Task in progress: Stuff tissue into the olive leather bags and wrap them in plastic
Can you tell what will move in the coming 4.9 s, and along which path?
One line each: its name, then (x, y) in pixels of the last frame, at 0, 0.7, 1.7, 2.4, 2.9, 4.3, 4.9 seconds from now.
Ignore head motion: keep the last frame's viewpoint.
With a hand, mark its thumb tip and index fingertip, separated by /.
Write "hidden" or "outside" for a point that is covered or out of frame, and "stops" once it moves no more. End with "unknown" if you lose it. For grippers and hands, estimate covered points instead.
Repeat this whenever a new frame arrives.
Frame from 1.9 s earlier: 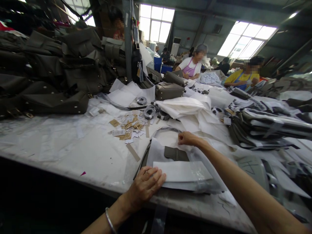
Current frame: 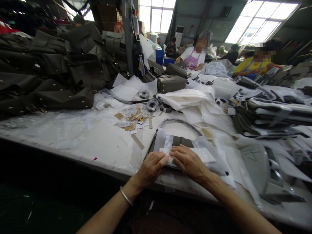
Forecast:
left hand: (163, 164)/(169, 158) (165, 167)/(167, 157) (163, 163)/(168, 165) (165, 166)/(170, 163) (166, 174)/(171, 162) (167, 156)/(166, 158) (171, 168)/(174, 159)
right hand: (174, 156)/(170, 155) (171, 184)/(167, 182) (169, 179)/(169, 183) (165, 187)/(165, 191) (170, 169)/(166, 172) (171, 154)/(173, 158) (181, 148)/(181, 150)

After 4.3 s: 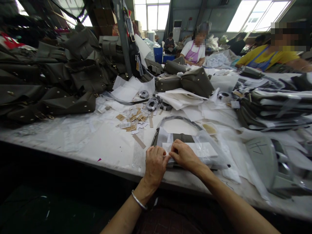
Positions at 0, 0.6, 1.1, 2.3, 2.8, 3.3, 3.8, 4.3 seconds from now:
olive leather bag wrapped in white tissue: (189, 147) (184, 147) (184, 145) (183, 147) (184, 153) (185, 153) (186, 153) (189, 159)
clear plastic strip: (169, 144) (170, 148) (177, 147) (172, 150) hidden hidden hidden (164, 168)
left hand: (168, 154)/(166, 156) (172, 165)/(175, 156) (168, 163)/(175, 155) (169, 166)/(175, 156) (169, 166)/(174, 156) (168, 166)/(175, 156) (176, 173)/(174, 155) (166, 166)/(165, 152)
right hand: (172, 152)/(173, 155) (181, 146)/(181, 147) (305, 173)/(306, 183) (221, 168)/(224, 175) (171, 157)/(170, 154) (167, 151)/(162, 142) (167, 148)/(168, 133) (163, 148)/(163, 147)

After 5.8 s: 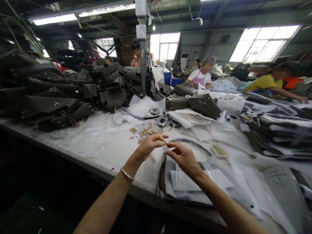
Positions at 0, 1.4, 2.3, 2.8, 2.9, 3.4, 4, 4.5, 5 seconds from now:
brown cardboard hang tag: (157, 142) (162, 171) hidden hidden hidden hidden hidden hidden hidden
left hand: (165, 144)/(165, 145) (167, 161)/(164, 165) (166, 149)/(170, 147) (164, 147)/(163, 149) (164, 146)/(164, 148) (160, 142)/(160, 144) (159, 141)/(162, 142) (164, 144)/(163, 142) (161, 141)/(161, 146)
right hand: (168, 151)/(166, 147) (184, 147)/(184, 149) (167, 150)/(170, 152) (174, 154)/(174, 150) (172, 153)/(172, 150) (164, 144)/(165, 144) (162, 148)/(164, 149) (166, 142)/(167, 144) (163, 144)/(163, 146)

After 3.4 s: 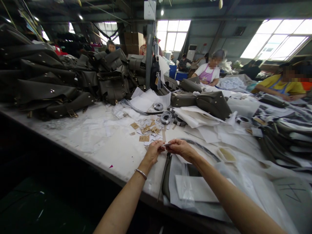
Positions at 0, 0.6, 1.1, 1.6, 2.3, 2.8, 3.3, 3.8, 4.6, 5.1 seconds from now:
olive leather bag wrapped in white tissue: (201, 184) (201, 184) (201, 184) (201, 184) (202, 185) (194, 186) (189, 187) (190, 193) (191, 184) (194, 190)
coiled strap in plastic wrap: hidden hidden hidden hidden hidden hidden hidden (178, 121) (178, 121) (180, 127)
left hand: (164, 142)/(163, 144) (163, 141)/(166, 142) (168, 145)/(167, 141) (165, 141)/(164, 146) (174, 151)/(169, 156) (171, 146)/(168, 154) (180, 160)/(183, 153) (179, 150)/(181, 143) (175, 147)/(179, 147) (175, 148)/(180, 147)
right hand: (168, 145)/(169, 144) (165, 147)/(168, 149) (170, 142)/(171, 144) (167, 144)/(166, 145) (192, 148)/(188, 144) (230, 182)/(229, 181) (209, 206)/(205, 183) (216, 217)/(209, 190) (178, 128)/(178, 120) (179, 129)/(180, 130)

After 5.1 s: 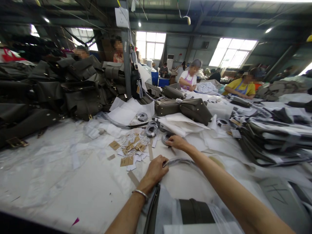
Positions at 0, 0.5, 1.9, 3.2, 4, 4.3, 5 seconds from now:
olive leather bag wrapped in white tissue: (191, 215) (196, 226) (192, 223) (194, 219) (195, 224) stops
coiled strap in plastic wrap: (167, 138) (185, 184) (176, 173) (176, 175) (176, 172) (174, 173) (174, 174)
narrow paper strip: hidden (171, 147) (171, 147) (173, 142) (180, 171) (176, 172) (178, 176)
left hand: (165, 167)/(170, 165) (166, 167)/(170, 163) (171, 163)/(171, 160) (171, 166)/(173, 163) (170, 161)/(173, 159) (170, 161)/(173, 158) (177, 156)/(174, 162)
right hand: (167, 143)/(168, 143) (181, 170)/(185, 172) (177, 164)/(176, 160) (178, 146)/(177, 147) (177, 165)/(177, 168) (174, 160)/(172, 161) (177, 165)/(172, 163)

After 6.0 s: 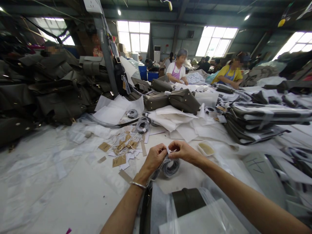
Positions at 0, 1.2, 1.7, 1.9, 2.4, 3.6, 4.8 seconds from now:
olive leather bag wrapped in white tissue: (188, 208) (189, 211) (191, 211) (191, 211) (192, 210) (192, 213) (192, 216)
narrow paper strip: (168, 151) (170, 160) (169, 157) (169, 156) (168, 155) (168, 155) (172, 156)
left hand: (168, 151)/(168, 154) (169, 158)/(166, 154) (169, 156)/(165, 153) (169, 156)/(165, 154) (170, 155)/(165, 154) (171, 156)/(166, 154) (172, 158)/(171, 157)
right hand: (169, 157)/(169, 152) (170, 156)/(166, 156) (177, 164)/(171, 156) (218, 160)/(212, 155) (309, 202)/(302, 203) outside (175, 159)/(172, 152)

